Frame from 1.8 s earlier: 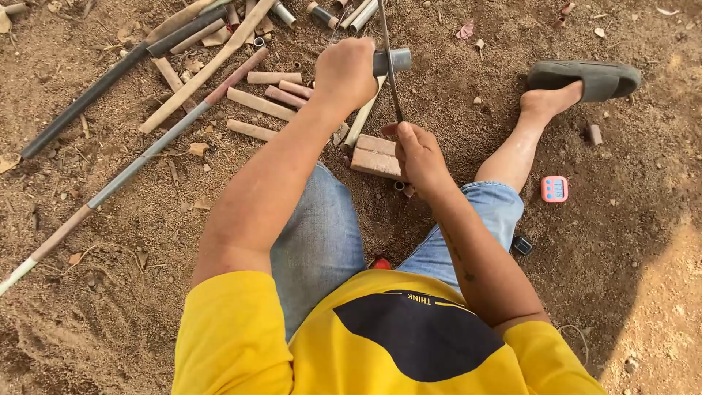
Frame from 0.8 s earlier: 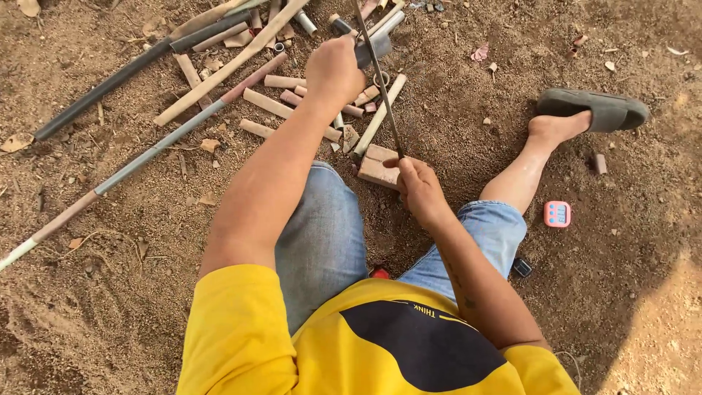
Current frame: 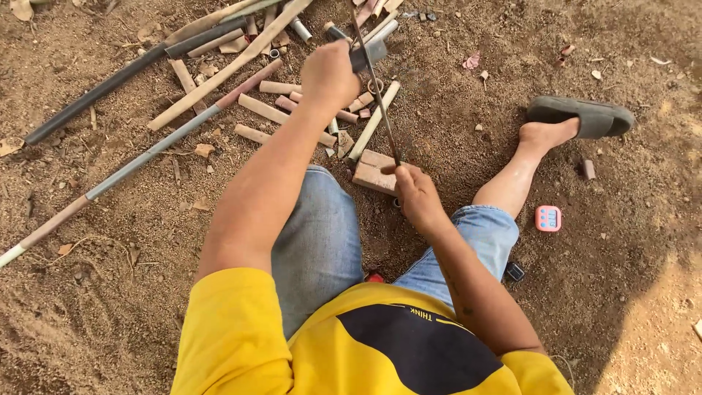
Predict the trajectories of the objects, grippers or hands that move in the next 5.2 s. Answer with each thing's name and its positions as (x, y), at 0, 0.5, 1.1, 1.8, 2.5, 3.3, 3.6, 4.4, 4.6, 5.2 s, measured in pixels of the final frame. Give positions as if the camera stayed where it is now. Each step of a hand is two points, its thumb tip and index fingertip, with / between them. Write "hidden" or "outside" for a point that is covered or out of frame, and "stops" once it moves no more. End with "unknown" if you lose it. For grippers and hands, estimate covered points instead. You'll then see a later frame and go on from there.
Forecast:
gray PVC pipe with elbow fitting: (359, 58) (370, 68) (367, 69) (383, 104) (380, 103) (364, 87) (360, 89) (375, 105) (374, 89) (386, 88)
hacksaw blade with black grip: (376, 88) (381, 84) (382, 85) (406, 119) (394, 114) (387, 106) (406, 107) (417, 114) stops
left hand: (341, 73)/(345, 61) (349, 85)/(353, 72) (347, 86)/(351, 71) (370, 105)/(366, 104) (363, 114)/(361, 107) (356, 101)/(355, 93) (361, 113)/(361, 97) (374, 126)/(374, 105) (370, 108)/(375, 83) (387, 87)/(393, 62)
right hand: (400, 168)/(383, 172) (405, 156)/(385, 163) (397, 160)/(380, 165) (410, 141)/(390, 145) (402, 142)/(382, 149) (411, 160)/(391, 168) (422, 176)/(400, 180) (422, 182)/(415, 168) stops

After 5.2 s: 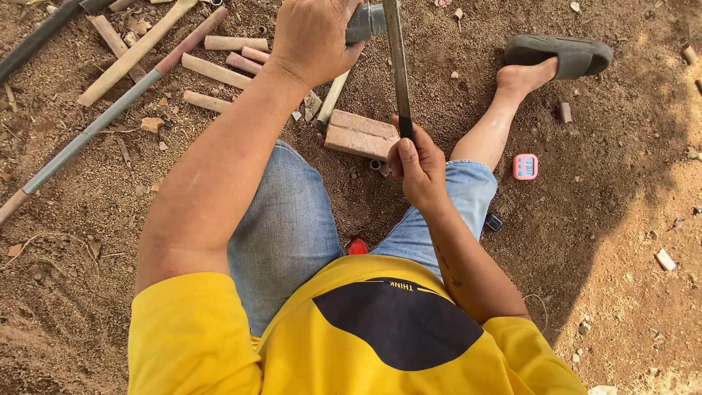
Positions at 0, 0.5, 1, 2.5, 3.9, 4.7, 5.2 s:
gray PVC pipe with elbow fitting: (358, 24) (349, 9) (343, 7) outside (366, 39) (378, 36) (386, 32)
hacksaw blade with black grip: (397, 53) (377, 62) (368, 57) (363, 31) (374, 7) outside outside
left hand: (358, 23)/outside (346, 14)/outside (331, 15)/outside (322, 1)/outside (344, 45)/(352, 30) (356, 40)/(363, 25) (379, 61)/(376, 48)
right hand: (403, 141)/(397, 118) (404, 141)/(378, 131) (391, 133)/(365, 146) (398, 122)/(376, 144) (403, 111)/(378, 129) (411, 102)/(382, 117) (423, 96)/(391, 108)

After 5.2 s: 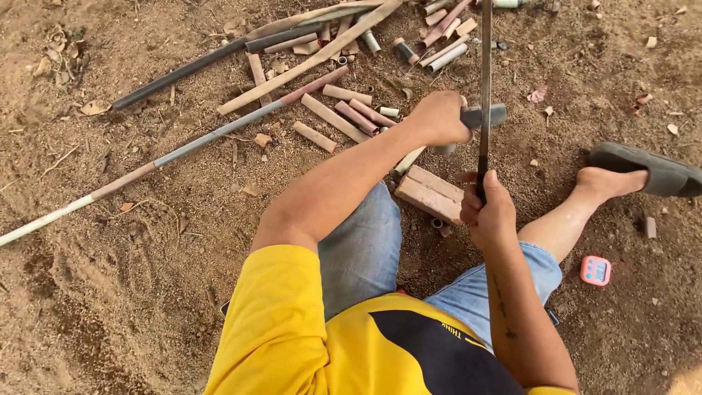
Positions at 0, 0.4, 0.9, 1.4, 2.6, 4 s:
gray PVC pipe with elbow fitting: (471, 116) (459, 124) (484, 155) (471, 159) (454, 136) (429, 99)
hacksaw blade with black grip: (486, 90) (537, 107) (549, 114) (530, 115) (472, 118) (446, 124)
left hand: (460, 137)/(459, 127) (453, 141)/(452, 129) (480, 148)/(483, 135) (458, 170)/(460, 157) (440, 144)/(438, 140) (424, 119)/(415, 114)
right hand: (495, 171)/(464, 176) (489, 185)/(480, 187) (506, 162)/(504, 153) (488, 170)/(497, 154) (474, 193)/(450, 194) (463, 207)/(438, 215)

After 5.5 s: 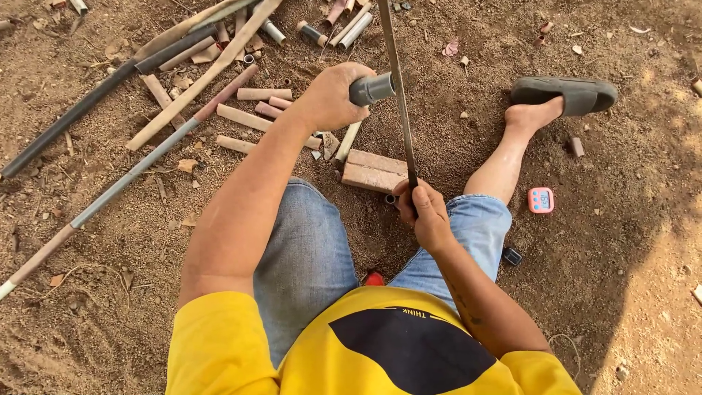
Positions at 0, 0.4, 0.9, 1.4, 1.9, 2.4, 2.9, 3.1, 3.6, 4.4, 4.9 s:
gray PVC pipe with elbow fitting: (361, 92) (369, 100) (358, 97) (385, 106) (385, 98) (373, 87) (372, 89) (347, 66) (359, 85) (375, 103) (380, 99)
hacksaw blade with black grip: (400, 99) (413, 98) (425, 99) (423, 98) (415, 98) (385, 92) (389, 101) (374, 110) (380, 104) (384, 92) (389, 90)
left hand: (360, 109)/(372, 97) (380, 128)/(397, 108) (357, 103)/(369, 117) (404, 127)/(404, 102) (402, 91)/(391, 85) (394, 94)/(370, 88) (363, 100)/(365, 96) (354, 78)/(351, 57) (343, 105)/(347, 83) (357, 119)/(358, 112) (364, 114)/(362, 110)
right hand: (417, 186)/(396, 191) (424, 187)/(402, 190) (430, 193)/(405, 193) (428, 194)/(403, 192) (423, 196)/(398, 194) (408, 181)/(388, 185) (408, 161)/(383, 168) (402, 177)/(380, 184) (402, 162)/(379, 173) (408, 158)/(384, 172) (410, 163)/(386, 177)

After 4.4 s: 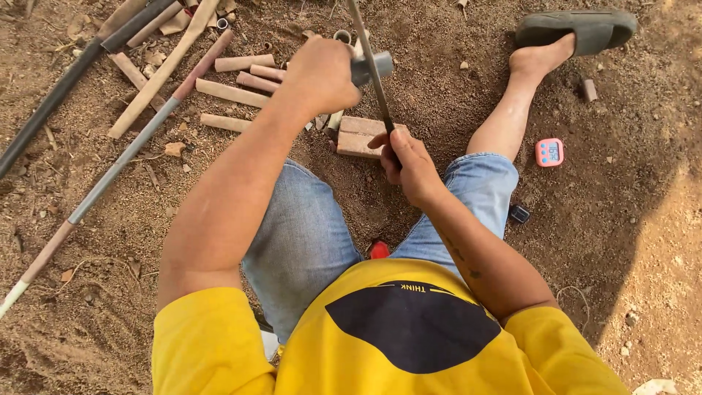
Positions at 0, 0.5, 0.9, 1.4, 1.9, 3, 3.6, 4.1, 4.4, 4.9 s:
gray PVC pipe with elbow fitting: (361, 70) (365, 66) (377, 56) (382, 25) (389, 51) (349, 65) (347, 59) (344, 77) (335, 59) (351, 88)
hacksaw blade with black grip: (369, 57) (374, 54) (387, 44) (393, 24) (394, 26) (351, 35) (351, 35) (343, 50) (343, 53) (345, 35)
left hand: (343, 90)/(344, 83) (349, 84)/(347, 80) (364, 77)/(358, 71) (363, 51)/(364, 43) (365, 74)/(373, 62) (352, 89)/(339, 90) (353, 83)/(340, 82) (343, 97)/(329, 97) (337, 86)/(329, 81) (348, 105)/(335, 101)
right hand: (399, 130)/(375, 147) (402, 136)/(377, 152) (412, 134)/(388, 148) (419, 137)/(395, 149) (420, 120)/(391, 133) (393, 140)/(373, 155) (390, 141)/(369, 154) (385, 147)/(368, 162) (383, 147)/(368, 165) (385, 138)/(365, 151)

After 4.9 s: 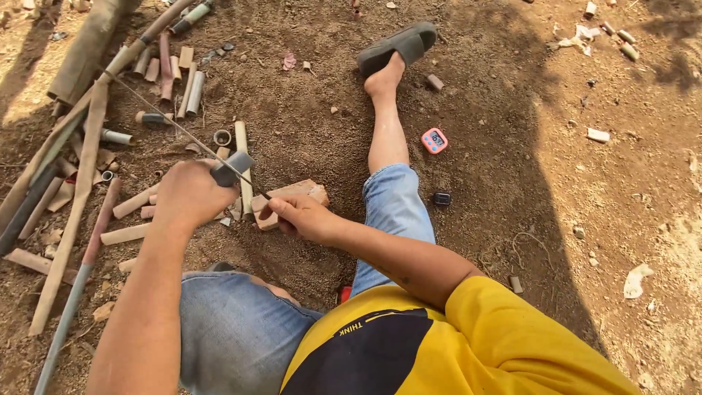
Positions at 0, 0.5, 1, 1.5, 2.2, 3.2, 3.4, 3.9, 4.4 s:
gray PVC pipe with elbow fitting: (225, 173) (201, 155) (198, 159) (206, 158) (201, 159) (175, 155) (221, 164) (190, 141) (217, 152)
hacksaw blade with black grip: (191, 138) (202, 151) (210, 154) (234, 136) (208, 154) (212, 166) (224, 158) (224, 155) (224, 150)
left hand: (228, 189)/(219, 190) (216, 175)/(205, 177) (210, 174)/(200, 176) (217, 178)/(211, 175) (218, 183)/(210, 177) (201, 173)/(193, 168) (223, 183)/(208, 188) (201, 163)/(192, 160) (220, 178)/(210, 172)
right hand: (274, 198)/(266, 217) (282, 207)/(280, 227) (287, 208)/(279, 230) (296, 205)/(284, 222) (292, 212)/(282, 228) (281, 207)/(277, 232) (276, 194)/(270, 220) (290, 203)/(284, 226) (292, 197)/(287, 220)

